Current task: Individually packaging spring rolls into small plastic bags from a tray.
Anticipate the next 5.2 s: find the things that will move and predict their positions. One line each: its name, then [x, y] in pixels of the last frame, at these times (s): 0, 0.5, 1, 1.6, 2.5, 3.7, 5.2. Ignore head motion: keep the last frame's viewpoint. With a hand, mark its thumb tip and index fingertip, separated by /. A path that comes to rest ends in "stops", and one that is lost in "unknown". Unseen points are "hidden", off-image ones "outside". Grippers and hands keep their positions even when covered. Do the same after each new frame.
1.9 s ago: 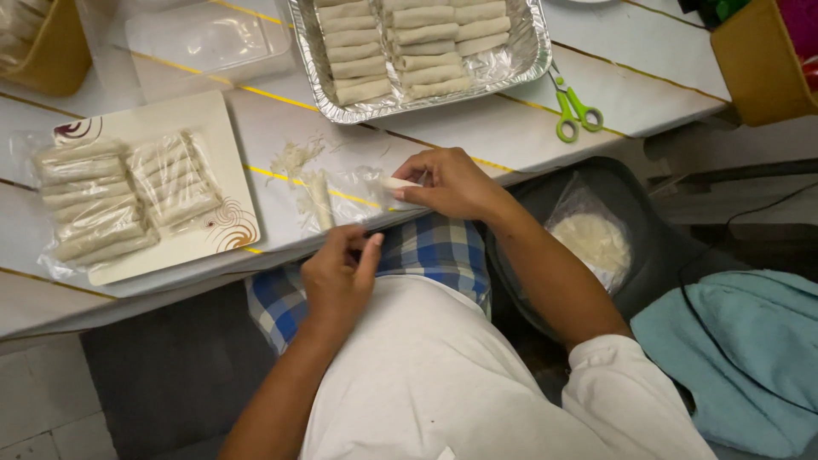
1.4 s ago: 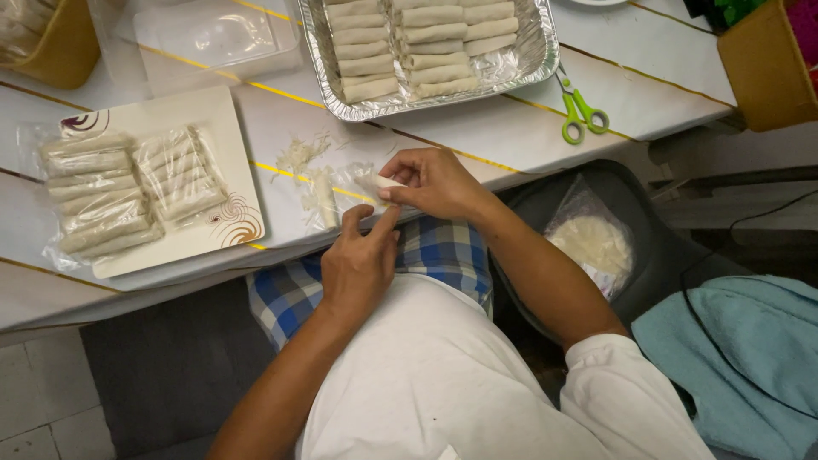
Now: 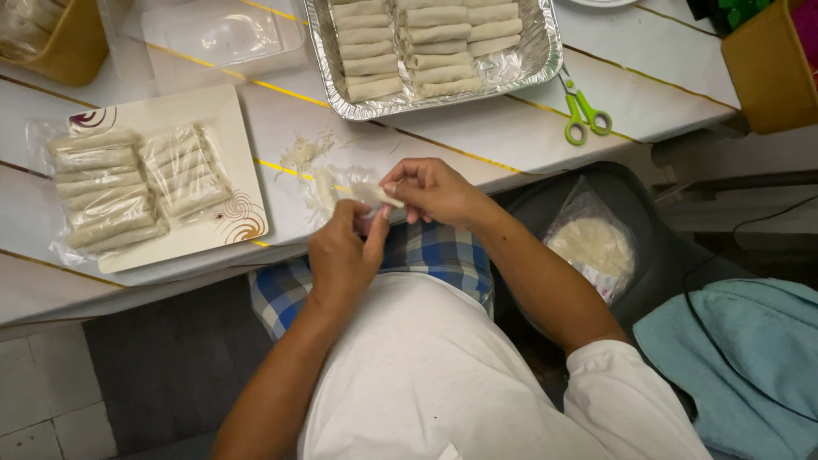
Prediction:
small clear plastic bag: [349, 190] [350, 192] [347, 197] [344, 208] [351, 196] [345, 200] [354, 184]
white spring roll: [377, 195] [375, 199] [366, 200] [353, 210] [370, 191] [349, 193] [354, 191]
left hand: [386, 215]/[368, 217] [383, 212]/[375, 221] [381, 228]/[373, 231] [383, 239]/[380, 243] [377, 228]/[374, 230] [387, 247]/[381, 250] [341, 216]/[316, 185]
right hand: [388, 189]/[385, 186] [383, 192]/[378, 186] [383, 213]/[372, 193] [373, 217]/[368, 216] [392, 209]/[396, 198] [381, 209]/[374, 207] [364, 197]/[367, 173]

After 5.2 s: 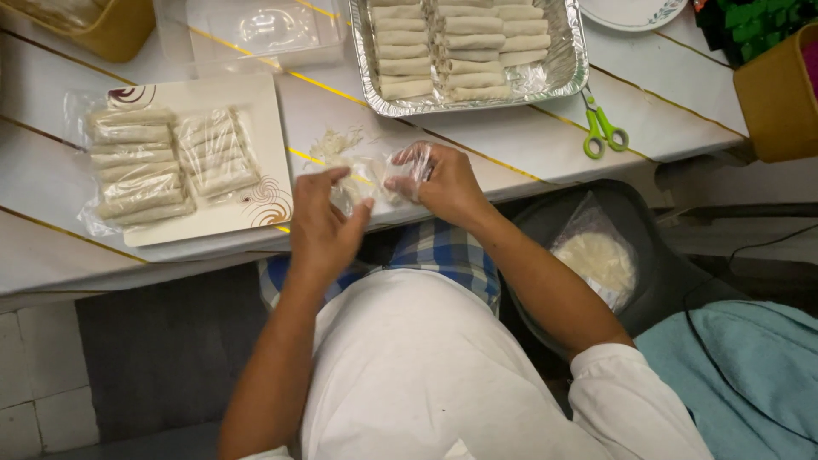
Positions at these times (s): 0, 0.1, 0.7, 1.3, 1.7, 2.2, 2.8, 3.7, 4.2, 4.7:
small clear plastic bag: [383, 176] [383, 176] [380, 175] [378, 160] [390, 182] [384, 203] [392, 193] [388, 212] [393, 216] [393, 207]
white spring roll: [383, 183] [383, 182] [387, 176] [372, 171] [384, 196] [374, 205] [381, 192] [380, 210] [375, 212] [367, 210]
white spring roll: [350, 189] [346, 177] [347, 182] [345, 173] [335, 194] [341, 208] [356, 211] [347, 207] [353, 211] [345, 220]
left hand: [368, 206]/[348, 173] [397, 220]/[376, 193] [358, 191]/[339, 166] [359, 184]/[354, 167] [351, 190]/[352, 174] [320, 185]/[349, 181] [344, 192]/[358, 196] [363, 204]/[366, 206] [373, 207]/[380, 212] [363, 204]/[372, 205]
right hand: [392, 190]/[396, 167] [390, 188]/[390, 173] [397, 166]/[384, 156] [380, 170]/[358, 146] [405, 188]/[402, 172] [391, 222]/[390, 205] [405, 180]/[407, 178] [389, 234]/[398, 228] [395, 232]/[398, 229] [433, 179]/[411, 207]

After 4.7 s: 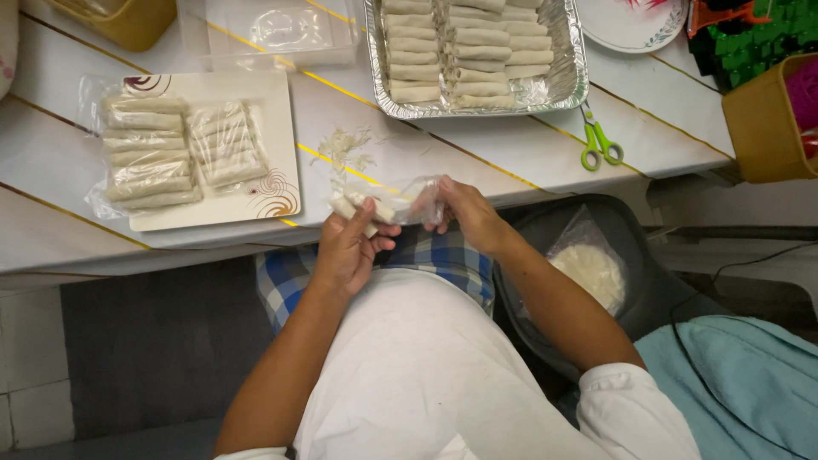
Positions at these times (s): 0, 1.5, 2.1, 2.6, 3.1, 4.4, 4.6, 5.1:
small clear plastic bag: [399, 204] [380, 205] [387, 208] [387, 210] [390, 205] [387, 213] stops
white spring roll: [351, 215] [353, 223] [365, 220] [356, 222] [367, 227] [363, 221] stops
left hand: [370, 200]/[378, 202] [335, 205]/[372, 186] [355, 202]/[380, 190] [362, 208]/[375, 211] [354, 205]/[389, 212] [358, 209]/[369, 207] [358, 208]/[369, 208] [362, 211]/[369, 201]
right hand: [440, 178]/[417, 205] [395, 210]/[406, 223] [395, 225]/[405, 221] [397, 224]/[402, 230] [390, 215]/[398, 223] [388, 224]/[389, 230] [392, 233]/[390, 238] [407, 248]/[400, 236]

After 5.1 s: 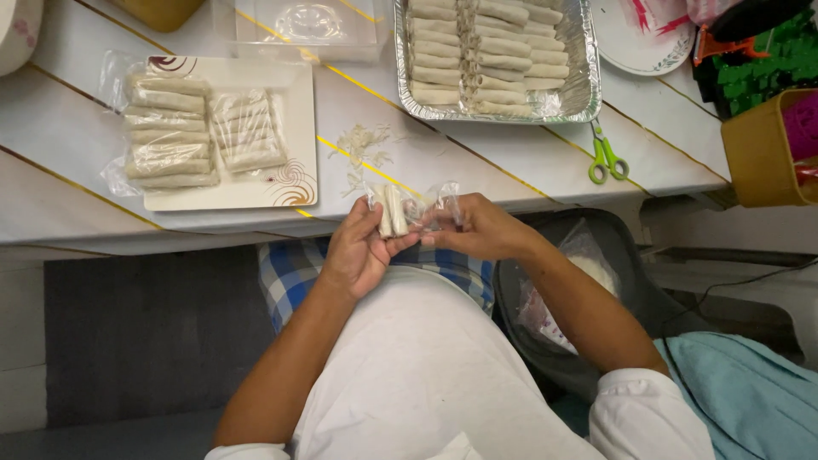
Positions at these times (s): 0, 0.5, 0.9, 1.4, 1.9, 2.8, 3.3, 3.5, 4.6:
small clear plastic bag: [412, 210] [413, 210] [406, 205] [405, 195] [419, 183] [405, 175] [409, 184] [406, 191] [410, 207]
white spring roll: [396, 211] [393, 207] [382, 199] [389, 184] [404, 175] [388, 186] [381, 190] [385, 194] [390, 203]
white spring roll: [381, 212] [379, 207] [364, 201] [374, 182] [390, 172] [376, 198] [367, 201] [368, 202] [375, 206]
left hand: [379, 204]/[387, 195] [404, 218]/[399, 201] [399, 216]/[377, 192] [371, 212]/[333, 176] [389, 212]/[361, 188] [369, 191]/[402, 175] [384, 192]/[394, 186] [378, 187]/[388, 186] [408, 224]/[393, 183]
right hand: [426, 242]/[419, 230] [422, 238]/[409, 219] [427, 229]/[415, 182] [415, 233]/[409, 190] [425, 214]/[421, 171] [413, 205]/[407, 139] [421, 201]/[417, 174] [420, 206]/[416, 199] [433, 237]/[435, 229]

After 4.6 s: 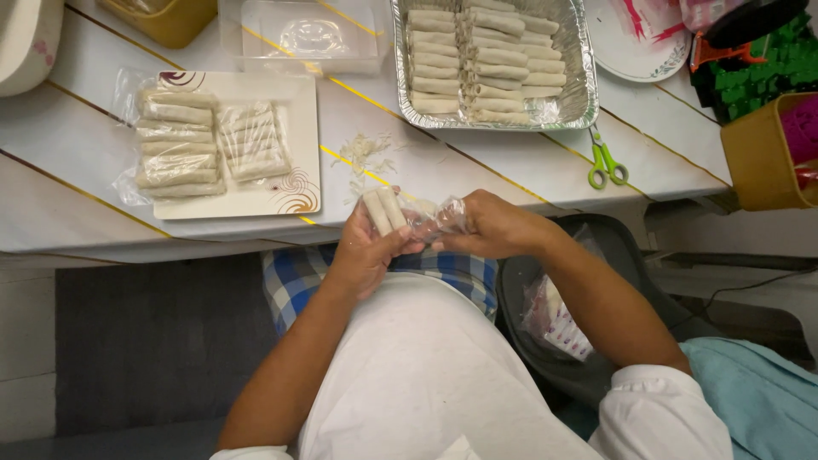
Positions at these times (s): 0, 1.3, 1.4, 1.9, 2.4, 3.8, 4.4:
small clear plastic bag: [412, 215] [470, 180] [482, 176] [478, 159] [470, 148] [443, 163] [427, 170]
white spring roll: [392, 211] [471, 197] [482, 199] [494, 182] [484, 175] [490, 182] [442, 193]
white spring roll: [377, 215] [471, 214] [483, 216] [497, 192] hidden [474, 179] [431, 191]
left hand: [410, 231]/[395, 192] [420, 207]/[420, 167] [436, 204]/[439, 171] [483, 166]/[471, 167] [497, 167]/[485, 170] [409, 137]/[412, 138] [405, 144]/[406, 144]
right hand: [434, 244]/[436, 236] [458, 134]/[466, 141] [457, 132]/[484, 127] [481, 137]/[469, 104] [467, 193]/[474, 163] [467, 190]/[479, 162] [449, 202]/[460, 173]

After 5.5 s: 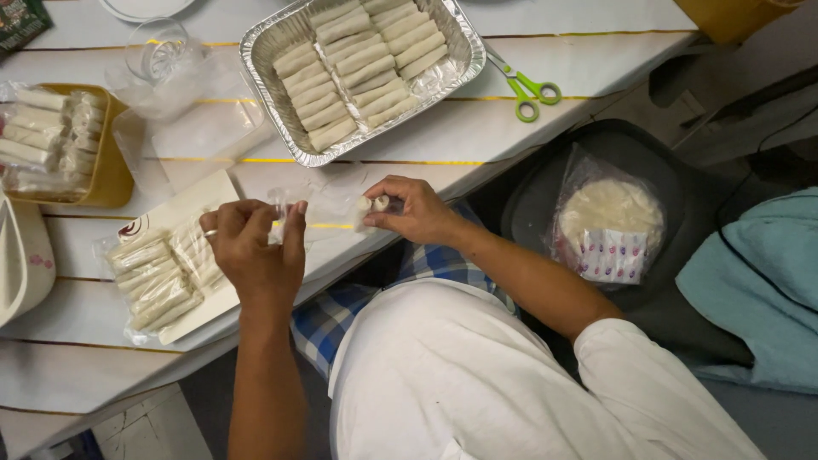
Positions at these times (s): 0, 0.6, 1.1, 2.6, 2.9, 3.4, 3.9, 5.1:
small clear plastic bag: [327, 208] [327, 209] [329, 209] [343, 223] [338, 222] [350, 222] [351, 224] [343, 206]
white spring roll: [378, 204] [374, 207] [381, 203] [383, 216] [383, 215] [383, 216] [379, 220] [362, 210]
left hand: [297, 199]/[283, 216] [275, 198]/[280, 212] [280, 196]/[289, 208] [318, 229]/[308, 231] [340, 246]/[291, 213] [342, 228]/[332, 205] [331, 224]/[321, 210] [327, 191]/[313, 176]

